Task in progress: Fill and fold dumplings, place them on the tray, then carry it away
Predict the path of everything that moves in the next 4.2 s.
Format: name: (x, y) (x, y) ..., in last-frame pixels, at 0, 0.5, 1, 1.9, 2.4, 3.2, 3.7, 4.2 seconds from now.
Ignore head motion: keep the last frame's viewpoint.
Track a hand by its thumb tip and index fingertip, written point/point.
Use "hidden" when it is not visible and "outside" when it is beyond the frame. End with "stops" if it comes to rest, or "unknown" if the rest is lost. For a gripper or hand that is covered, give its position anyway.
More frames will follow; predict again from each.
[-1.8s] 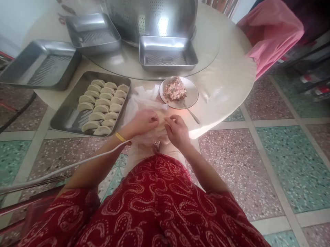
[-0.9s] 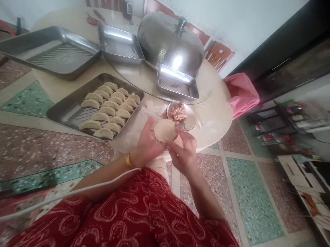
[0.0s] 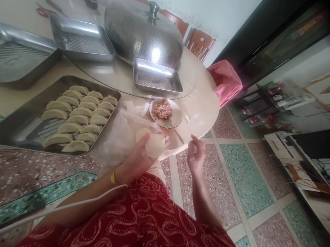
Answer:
metal spoon: (176, 132) (174, 125) (176, 116) (175, 106) (177, 106) (175, 124) (174, 124) (180, 122)
right hand: (189, 144)/(190, 136) (179, 132)/(176, 129) (177, 124)/(173, 119) (179, 109)/(175, 107) (184, 113)/(180, 109) (178, 128)/(173, 126) (180, 131)/(175, 128) (189, 126)/(183, 124)

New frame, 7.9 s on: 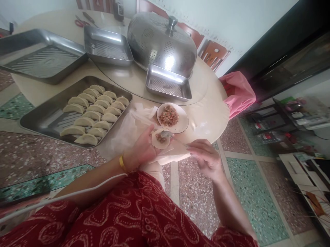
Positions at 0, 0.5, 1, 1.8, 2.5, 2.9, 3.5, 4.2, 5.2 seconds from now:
round dumpling wrapper: (161, 139) (160, 138) (162, 138) (170, 150) (178, 162) (176, 157) (174, 152) (179, 154) (176, 143)
metal spoon: (176, 141) (178, 139) (181, 138) (179, 130) (186, 138) stops
right hand: (192, 153)/(188, 150) (196, 150)/(192, 146) (198, 150)/(194, 146) (191, 135)/(188, 132) (188, 155)/(184, 157) (197, 148)/(193, 146) (208, 127)/(202, 125) (201, 154)/(188, 144) (189, 180)/(182, 160)

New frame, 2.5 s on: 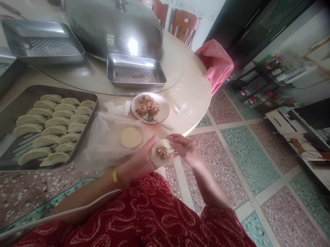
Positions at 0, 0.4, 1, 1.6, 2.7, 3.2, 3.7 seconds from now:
round dumpling wrapper: (162, 153) (161, 148) (157, 144) (161, 145) (154, 135) stops
left hand: (159, 135)/(174, 139) (152, 137)/(167, 137) (148, 133)/(161, 130) (152, 132)/(171, 133) (138, 122)/(160, 122) (142, 120)/(166, 121) (143, 122)/(158, 119)
right hand: (171, 143)/(168, 145) (180, 133)/(176, 132) (190, 109)/(184, 108) (180, 139)/(166, 132) (174, 167)/(163, 150) (168, 170)/(162, 155) (188, 111)/(184, 107)

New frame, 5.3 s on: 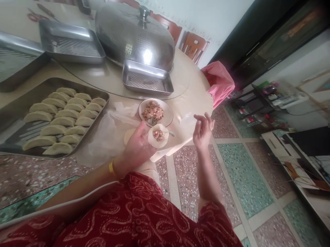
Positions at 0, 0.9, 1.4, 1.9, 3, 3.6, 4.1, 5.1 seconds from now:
round dumpling wrapper: (158, 136) (161, 138) (157, 135) (157, 135) (168, 136) (169, 138) (171, 139) (172, 150)
left hand: (149, 123)/(166, 122) (150, 123)/(169, 126) (147, 123)/(165, 123) (145, 119)/(166, 121) (154, 120)/(176, 125) (156, 120)/(177, 125) (158, 120)/(179, 128) (172, 141)/(181, 144)
right hand: (200, 124)/(194, 118) (187, 137)/(174, 130) (156, 152)/(148, 140) (157, 163)/(149, 150) (158, 168)/(156, 156) (179, 169)/(172, 155) (174, 167)/(173, 156) (169, 155)/(169, 160)

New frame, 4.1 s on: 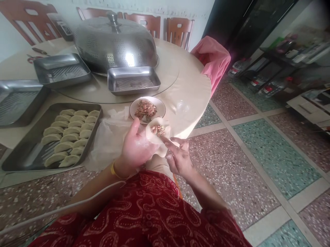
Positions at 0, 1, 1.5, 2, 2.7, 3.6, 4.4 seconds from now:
round dumpling wrapper: (158, 130) (162, 141) (161, 143) (159, 146) (156, 145) (150, 144) (147, 146)
left hand: (140, 116)/(163, 118) (159, 132)/(168, 133) (161, 137)/(168, 141) (164, 151)/(169, 150) (155, 137)/(159, 127) (148, 140)/(149, 144) (145, 142)/(147, 146)
right hand: (168, 157)/(163, 146) (162, 147)/(161, 151) (159, 151)/(159, 153) (160, 151)/(159, 150) (158, 145)/(152, 141) (155, 144)/(150, 141) (153, 147)/(148, 146)

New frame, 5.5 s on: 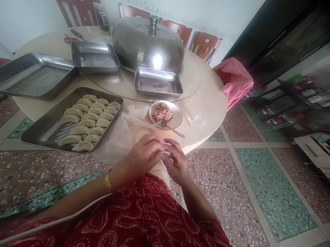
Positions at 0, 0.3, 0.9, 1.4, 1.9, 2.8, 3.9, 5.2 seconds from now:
round dumpling wrapper: (164, 150) (163, 151) (160, 153) (161, 153) (161, 152) (156, 156) stops
left hand: (161, 149)/(163, 154) (159, 150)/(160, 150) (155, 149)/(154, 155) (156, 151)/(156, 152) (156, 152)/(157, 154) (152, 151)/(153, 156) (152, 151)/(152, 154) (152, 156)/(153, 158)
right hand: (162, 157)/(160, 147) (165, 155)/(162, 150) (163, 157)/(160, 154) (164, 157)/(161, 153) (165, 155)/(162, 152) (159, 160)/(154, 158) (162, 158)/(156, 157) (160, 156)/(155, 154)

